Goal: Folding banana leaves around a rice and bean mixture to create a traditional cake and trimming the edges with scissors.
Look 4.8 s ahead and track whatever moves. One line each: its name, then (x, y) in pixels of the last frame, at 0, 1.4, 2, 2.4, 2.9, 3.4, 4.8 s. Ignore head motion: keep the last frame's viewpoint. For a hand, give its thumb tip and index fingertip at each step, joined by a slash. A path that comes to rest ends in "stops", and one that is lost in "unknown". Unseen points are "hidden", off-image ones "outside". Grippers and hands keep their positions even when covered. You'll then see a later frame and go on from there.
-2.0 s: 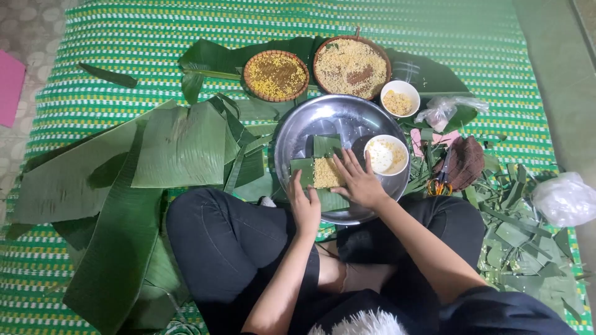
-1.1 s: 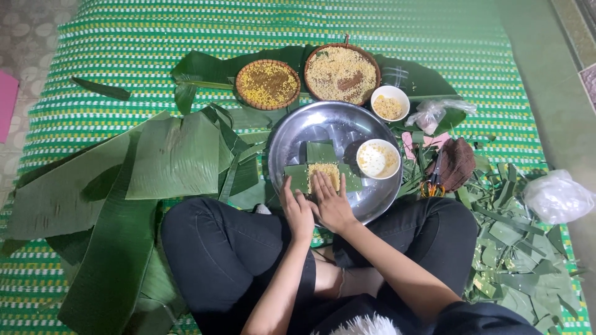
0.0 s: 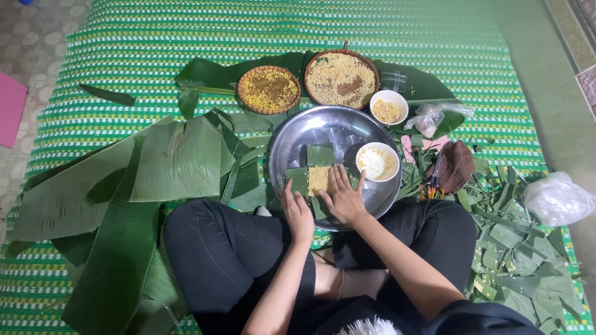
right hand: (319, 191)/(332, 170) (303, 197)/(313, 174) (313, 187)/(323, 168) (322, 184)/(331, 167) (322, 199)/(332, 177) (307, 197)/(317, 175) (312, 190)/(321, 170)

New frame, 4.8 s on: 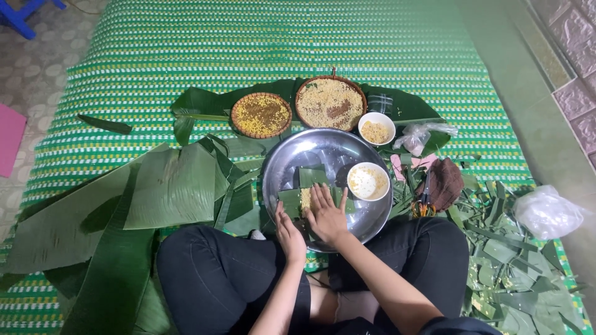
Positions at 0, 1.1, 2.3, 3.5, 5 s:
left hand: (283, 214)/(283, 201) (283, 217)/(282, 205) (282, 220)/(282, 207) (283, 216)/(282, 203) (145, 202)/(144, 192)
right hand: (304, 209)/(313, 189) (328, 209)/(326, 187) (306, 234)/(315, 206) (319, 193)/(324, 194) (361, 198)/(345, 200)

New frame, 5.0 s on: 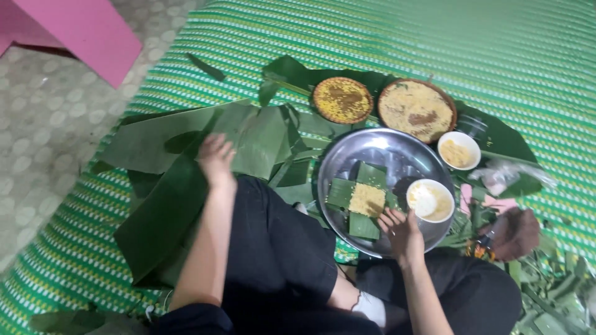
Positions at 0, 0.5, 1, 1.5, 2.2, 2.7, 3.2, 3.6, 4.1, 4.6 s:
large banana leaf sheet: (253, 141) (235, 139) (196, 113) (293, 186) (305, 194) (301, 194) (299, 194) (301, 195) (282, 158) (273, 159)
rectangular banana leaf strip: hidden hidden hidden hidden hidden hidden (359, 213) (358, 212) (407, 181) (386, 188)
left hand: (209, 146)/(211, 138) (210, 163)/(215, 161) (227, 133)/(227, 131) (326, 232)/(337, 227) (345, 187)/(344, 179) (341, 202)/(333, 193) (342, 207)/(334, 189) (333, 198)/(327, 184) (273, 139)/(271, 136) (276, 163)/(284, 166)
right hand: (411, 211)/(392, 208) (419, 223)/(398, 208) (416, 223)/(392, 208) (363, 209)/(362, 208) (371, 199)/(370, 194) (352, 197)/(357, 195) (346, 206)/(354, 191) (352, 209)/(357, 198) (444, 170)/(446, 164) (428, 177)/(426, 172)

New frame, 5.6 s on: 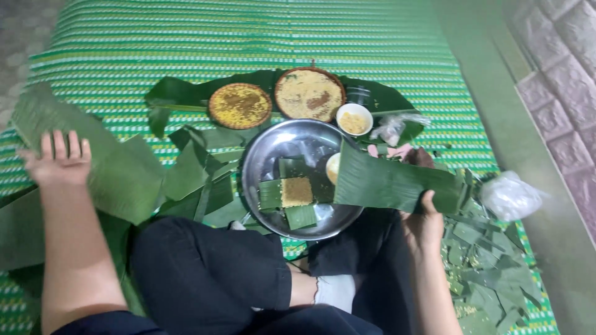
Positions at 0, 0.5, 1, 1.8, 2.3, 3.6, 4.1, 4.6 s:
large banana leaf sheet: (91, 158) (115, 185) stops
rectangular banana leaf strip: (396, 183) (344, 196) (299, 220) (263, 221) (285, 199) (308, 207) (312, 207) (373, 195)
orange-handled scissors: (407, 188) (407, 188) (407, 188) (421, 186) (360, 263) (365, 248) (368, 247) (414, 233)
left hand: (17, 155)/(46, 132) (278, 186)/(318, 219) (267, 221)/(270, 214) (239, 232)/(241, 227) (245, 217)/(246, 219) (260, 226)/(255, 216) (265, 225)/(258, 211) (320, 202)/(325, 182)
right hand: (433, 192)/(424, 182) (355, 203)/(354, 193) (408, 188)/(402, 185) (417, 198)/(433, 194) (373, 281)/(339, 281) (361, 267)/(368, 280) (365, 269)/(373, 281) (407, 248)/(405, 257)

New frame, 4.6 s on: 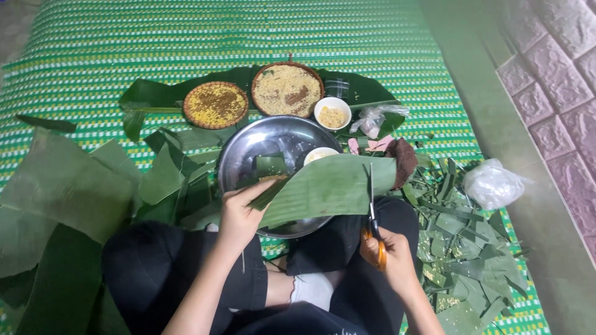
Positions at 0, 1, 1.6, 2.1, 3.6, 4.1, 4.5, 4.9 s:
rectangular banana leaf strip: (326, 188) (398, 171) (373, 175) (364, 173) (370, 178) (376, 192) (375, 188) (343, 201)
orange-handled scissors: (373, 223) (452, 219) (426, 226) (415, 226) (415, 226) (425, 228) (435, 224) (437, 184)
left hand: (272, 198)/(276, 177) (365, 170)/(369, 157) (336, 173)/(335, 173) (328, 174)/(326, 167) (322, 185)/(329, 167) (331, 195)/(341, 176) (338, 190)/(339, 174) (315, 188)/(314, 182)
right hand: (365, 239)/(365, 248) (442, 229)/(434, 248) (431, 245)/(408, 255) (410, 244)/(406, 258) (401, 238)/(404, 253) (412, 235)/(412, 251) (425, 234)/(419, 246) (425, 186)/(405, 189)

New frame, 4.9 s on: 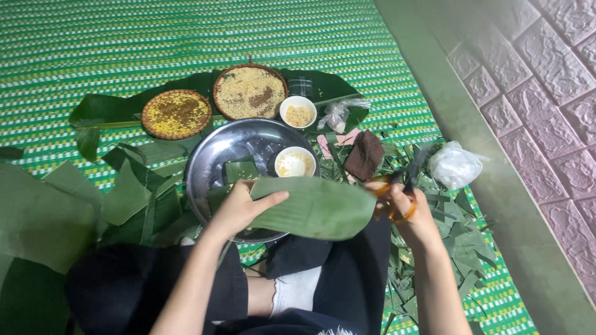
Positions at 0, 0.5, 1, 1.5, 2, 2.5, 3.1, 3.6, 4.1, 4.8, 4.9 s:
rectangular banana leaf strip: (312, 207) (236, 172) (181, 167) (165, 170) (177, 172) (183, 172) (208, 200) (213, 198) (220, 201) (253, 200) (255, 200)
orange-handled scissors: (402, 181) (319, 188) (305, 205) (260, 248) (272, 248) (274, 246) (277, 246) (278, 241) (280, 241) (297, 228) (298, 230)
left hand: (282, 197)/(282, 190) (223, 208)/(245, 195) (202, 196)/(203, 187) (183, 204)/(186, 193) (195, 204)/(199, 195) (199, 204)/(203, 194) (217, 206)/(212, 206) (227, 211)/(224, 207) (232, 212)/(227, 207) (261, 228)/(258, 221) (260, 227)/(257, 220)
right hand: (391, 185)/(373, 189) (287, 209)/(295, 205) (290, 216)/(294, 231) (253, 274)/(267, 273) (263, 271)/(281, 276) (266, 269)/(286, 276) (267, 269)/(287, 280) (269, 264)/(280, 274) (270, 257)/(280, 276) (286, 246)/(285, 248) (291, 243)/(291, 256)

